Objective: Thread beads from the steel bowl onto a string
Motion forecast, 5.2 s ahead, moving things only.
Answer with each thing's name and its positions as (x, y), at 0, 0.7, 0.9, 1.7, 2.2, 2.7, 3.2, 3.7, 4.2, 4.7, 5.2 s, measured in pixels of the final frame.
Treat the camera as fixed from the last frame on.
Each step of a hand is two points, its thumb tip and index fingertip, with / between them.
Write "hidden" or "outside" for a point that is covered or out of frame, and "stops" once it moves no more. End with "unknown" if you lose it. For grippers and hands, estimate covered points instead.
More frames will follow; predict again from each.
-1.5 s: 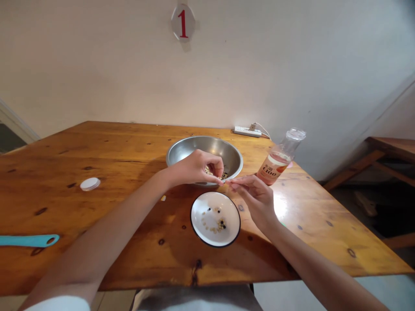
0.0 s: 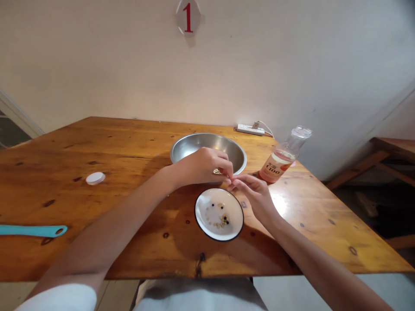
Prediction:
small pale yellow bead: (231, 181) (229, 188) (228, 187) (215, 206) (212, 220) hidden hidden hidden hidden hidden hidden
left hand: (231, 182)/(229, 181) (227, 174)/(226, 179) (219, 165)/(220, 168) (218, 165)/(219, 167) (220, 166)/(220, 168) (221, 168)/(221, 170) (221, 168)/(219, 171) (221, 169)/(221, 170) (225, 176)/(224, 177) (227, 177)/(229, 177) (227, 177)/(228, 171)
right hand: (232, 182)/(229, 183) (231, 182)/(231, 185) (229, 186)/(230, 189) (218, 208)/(216, 208) (212, 222)/(212, 222) (213, 221)/(213, 222) (215, 220)/(211, 220) (214, 218)/(212, 219) (234, 180)/(227, 178) (236, 178)/(234, 183) (237, 180)/(237, 187)

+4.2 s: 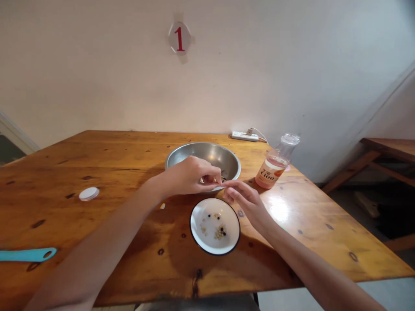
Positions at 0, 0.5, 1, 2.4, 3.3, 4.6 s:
left hand: (219, 186)/(218, 187) (221, 187)/(223, 187) (221, 187)/(221, 181) (219, 185)/(219, 184) (234, 199)/(236, 184) (199, 144)/(194, 144)
right hand: (228, 189)/(221, 188) (230, 188)/(228, 192) (231, 190)/(231, 197) (231, 190)/(230, 195) (233, 191)/(232, 196) (216, 220)/(213, 220)

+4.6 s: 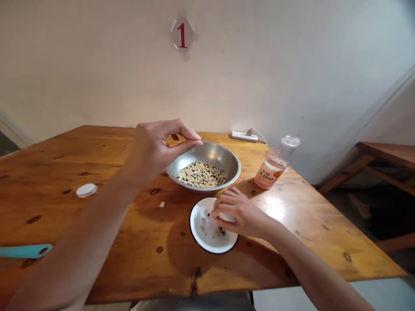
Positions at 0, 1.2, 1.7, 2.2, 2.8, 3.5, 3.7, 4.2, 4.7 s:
left hand: (202, 143)/(197, 143) (211, 150)/(205, 151) (231, 181)/(225, 181) (233, 185)/(227, 184) (197, 184)/(200, 175) (194, 186)/(196, 185) (195, 185)/(195, 186) (198, 178)/(196, 183) (201, 175)/(201, 179)
right hand: (215, 220)/(212, 219) (213, 217)/(216, 218) (233, 190)/(227, 191) (234, 188)/(229, 193) (232, 190)/(233, 200) (222, 206)/(222, 212) (221, 208)/(221, 213) (221, 207)/(221, 213) (222, 202)/(223, 209)

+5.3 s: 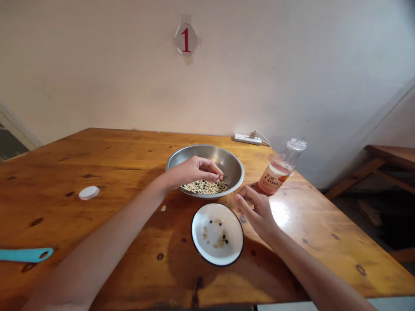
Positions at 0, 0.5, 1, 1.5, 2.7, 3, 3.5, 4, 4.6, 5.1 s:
left hand: (220, 180)/(222, 177) (225, 186)/(230, 184) (227, 189)/(231, 188) (229, 190)/(231, 189) (229, 192)/(230, 188) (228, 193)/(229, 190) (221, 182)/(219, 180) (221, 182)/(221, 181) (223, 185)/(224, 182) (225, 182)/(222, 179)
right hand: (236, 196)/(240, 208) (237, 196)/(241, 208) (236, 195)/(239, 207) (236, 196)/(240, 208) (233, 194)/(233, 204) (231, 195)/(227, 196) (226, 202)/(227, 206) (213, 242)/(221, 239) (215, 239)/(212, 240) (215, 243)/(211, 245)

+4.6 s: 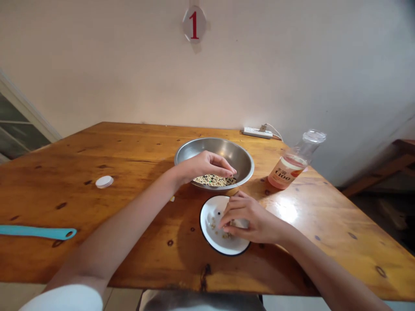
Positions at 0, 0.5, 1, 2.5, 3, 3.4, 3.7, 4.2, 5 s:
left hand: (232, 177)/(233, 174) (234, 174)/(231, 171) (237, 177)/(235, 175) (238, 182)/(243, 178) (238, 181)/(240, 175) (236, 182)/(239, 175) (235, 183)/(239, 176) (236, 185)/(242, 172) (237, 182)/(242, 171)
right hand: (222, 229)/(219, 231) (223, 233)/(219, 235) (241, 196)/(243, 202) (245, 188)/(248, 196) (245, 190)/(248, 199) (243, 190)/(248, 201) (243, 190)/(248, 200) (243, 190)/(247, 199) (243, 189)/(247, 196)

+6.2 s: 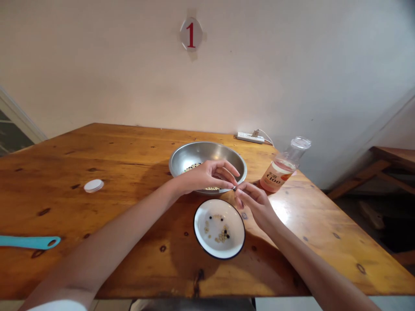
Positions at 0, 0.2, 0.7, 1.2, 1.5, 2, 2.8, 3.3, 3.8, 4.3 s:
small black bead: (235, 188) (234, 190) (234, 190) (231, 195) (211, 226) (213, 225) (208, 234) stops
left hand: (235, 189)/(237, 178) (235, 190)/(237, 179) (235, 190)/(235, 181) (230, 176)/(227, 167) (226, 168)/(222, 160) (225, 167)/(221, 160) (229, 178)/(226, 170) (226, 173)/(224, 171) (213, 182)/(213, 181) (214, 186)/(209, 188)
right hand: (236, 191)/(235, 197) (235, 191)/(234, 196) (234, 192)/(231, 192) (231, 196)/(231, 200) (213, 226)/(213, 227) (213, 225)/(217, 229) (226, 205)/(223, 205) (236, 196)/(236, 208) (232, 199)/(233, 211) (229, 203)/(232, 214)

